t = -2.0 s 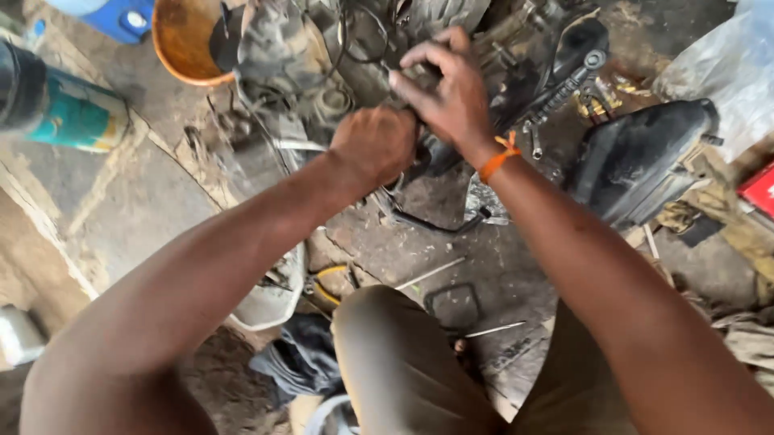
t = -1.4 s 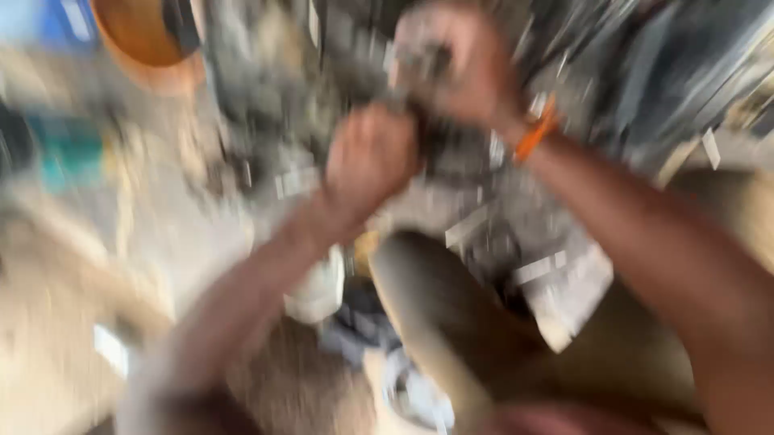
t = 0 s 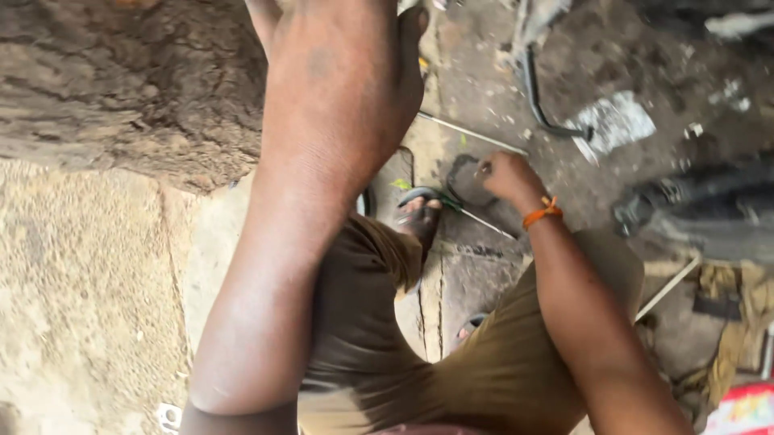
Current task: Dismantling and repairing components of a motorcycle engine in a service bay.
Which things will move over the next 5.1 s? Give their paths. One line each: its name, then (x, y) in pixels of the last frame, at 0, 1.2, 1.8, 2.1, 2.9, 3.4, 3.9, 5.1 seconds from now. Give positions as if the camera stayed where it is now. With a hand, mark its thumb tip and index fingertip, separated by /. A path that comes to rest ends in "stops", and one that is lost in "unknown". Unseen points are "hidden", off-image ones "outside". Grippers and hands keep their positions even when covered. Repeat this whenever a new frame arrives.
long metal bolt: hidden hidden (559, 41) outside outside outside outside outside
left hand: (410, 21)/outside (333, 60)/(311, 19) (461, 126)/(448, 34) (543, 183)/(513, 131) (467, 176)/(474, 127) (471, 183)/(460, 117) (469, 162)/(478, 104) (458, 136)/(468, 130)
right hand: (480, 176)/(482, 169) (381, 17)/(382, 20) (573, 56)/(600, 29) outside outside outside outside outside

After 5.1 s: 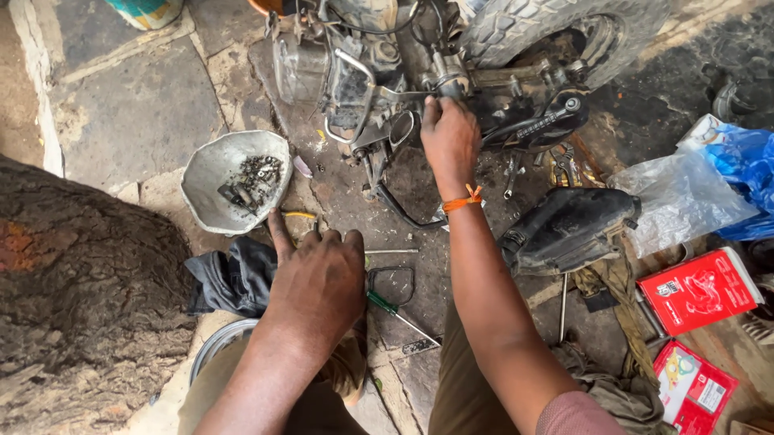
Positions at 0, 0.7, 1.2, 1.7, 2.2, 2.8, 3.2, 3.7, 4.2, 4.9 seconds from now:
black plastic air filter box: (570, 230) (570, 230) (570, 230) (570, 230) (570, 230) (568, 241) (678, 360) (726, 410) stops
dirty olive rag: (611, 389) (611, 389) (611, 389) (611, 389) (611, 389) (611, 389) (611, 389) (583, 393) (630, 433) (628, 384)
long metal bolt: (432, 97) (426, 138) hidden hidden hidden hidden hidden hidden hidden hidden
left hand: (334, 258)/(342, 252) (339, 255)/(341, 247) (366, 322)/(352, 270) (368, 317)/(358, 285) (360, 294)/(358, 257) (354, 287)/(349, 271) (348, 274)/(345, 265) (354, 261)/(339, 242) (419, 387)/(410, 346) (465, 412)/(464, 390)
right hand: (426, 98)/(436, 113) (426, 147)/(435, 147) (289, 239)/(290, 238) (379, 235)/(379, 224) (551, 267)/(580, 269) (554, 249)/(606, 278) (652, 391)/(735, 403) (576, 397)/(587, 373) (671, 381)/(665, 383) (660, 363)/(677, 350)

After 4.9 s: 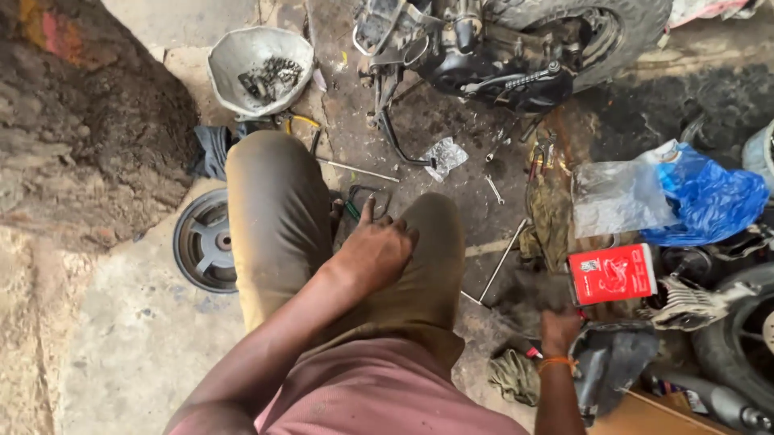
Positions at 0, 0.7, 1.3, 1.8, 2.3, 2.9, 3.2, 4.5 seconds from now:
dirty olive rag: (530, 308) (517, 305) (511, 307) (510, 330) stops
left hand: (401, 248)/(405, 238) (375, 240)/(378, 213) (250, 219)/(245, 198) (253, 251)/(229, 230) (253, 244)/(231, 223) (240, 230)/(206, 214) (191, 196)/(166, 205) (182, 192)/(163, 213)
right hand: (560, 304)/(577, 298) (523, 275)/(527, 291) (501, 320)/(512, 338) (496, 400)/(496, 394) unknown

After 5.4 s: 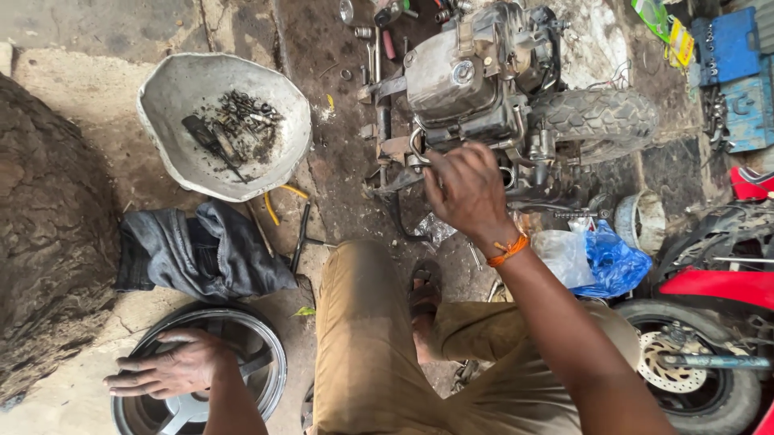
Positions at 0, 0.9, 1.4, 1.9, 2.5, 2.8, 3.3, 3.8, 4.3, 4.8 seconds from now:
dark blue-grey cloth: (203, 253) (203, 253) (208, 249) (420, 244) (474, 268) (514, 349) outside outside outside (724, 409)
left hand: (155, 334)/(116, 365) (150, 331)/(107, 371) (208, 258)/(182, 269) (431, 247)/(407, 234) (530, 344)/(533, 341) outside outside outside outside outside
right hand: (425, 170)/(430, 152) (512, 249)/(520, 240) (496, 259)/(521, 235) (459, 233)/(457, 232) (507, 268)/(498, 251) (540, 361)/(544, 347) outside outside outside outside

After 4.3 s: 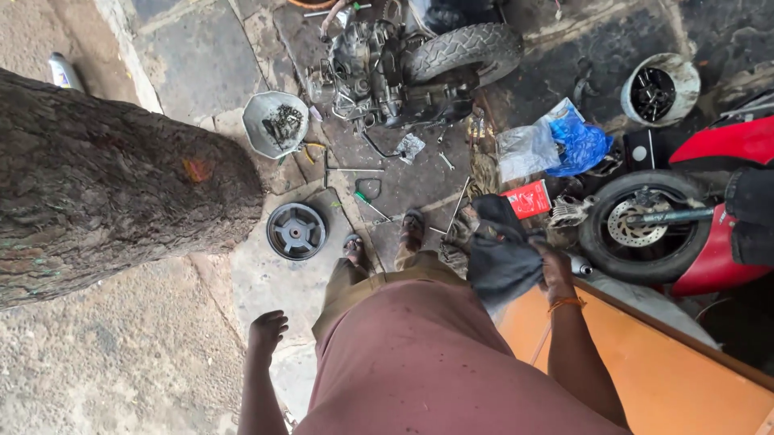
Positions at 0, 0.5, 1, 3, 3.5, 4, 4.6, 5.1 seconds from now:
dark blue-grey cloth: (502, 254) (508, 231) (490, 227) (431, 184) stops
left hand: (283, 319)/(284, 312) (295, 344)/(296, 337) (289, 342)/(292, 335) unknown
right hand: (536, 239)/(535, 242) (547, 198)/(543, 211) (526, 194)/(532, 215) (323, 52)/(322, 52) outside (196, 23)/(203, 24) (79, 27)/(87, 35) outside/(20, 4)

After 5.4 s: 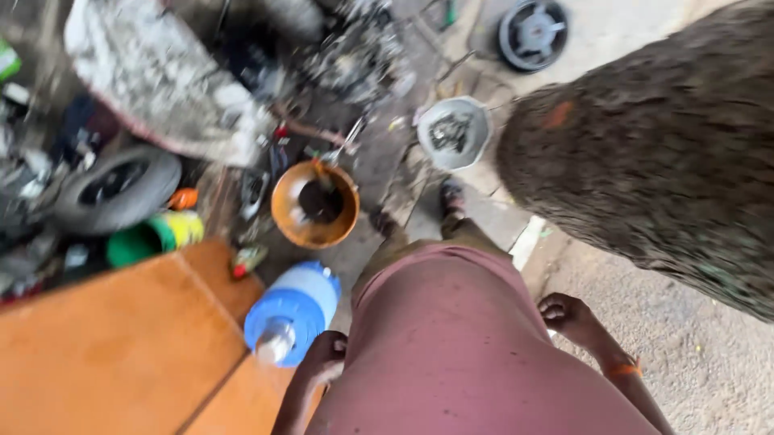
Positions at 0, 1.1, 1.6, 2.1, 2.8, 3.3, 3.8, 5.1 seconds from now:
rusty exhaust pipe with muffler: (305, 129) (305, 129) (305, 129) (305, 129) (305, 129) (305, 129) (305, 129) (321, 148)
left hand: (349, 348)/(349, 350) outside unknown
right hand: (540, 323)/(539, 309) (550, 303)/(544, 305) (544, 316)/(543, 303) (561, 311)/(559, 304) (485, 278)/(483, 263) (496, 270)/(483, 261) (383, 163)/(382, 165) (348, 133)/(355, 114)

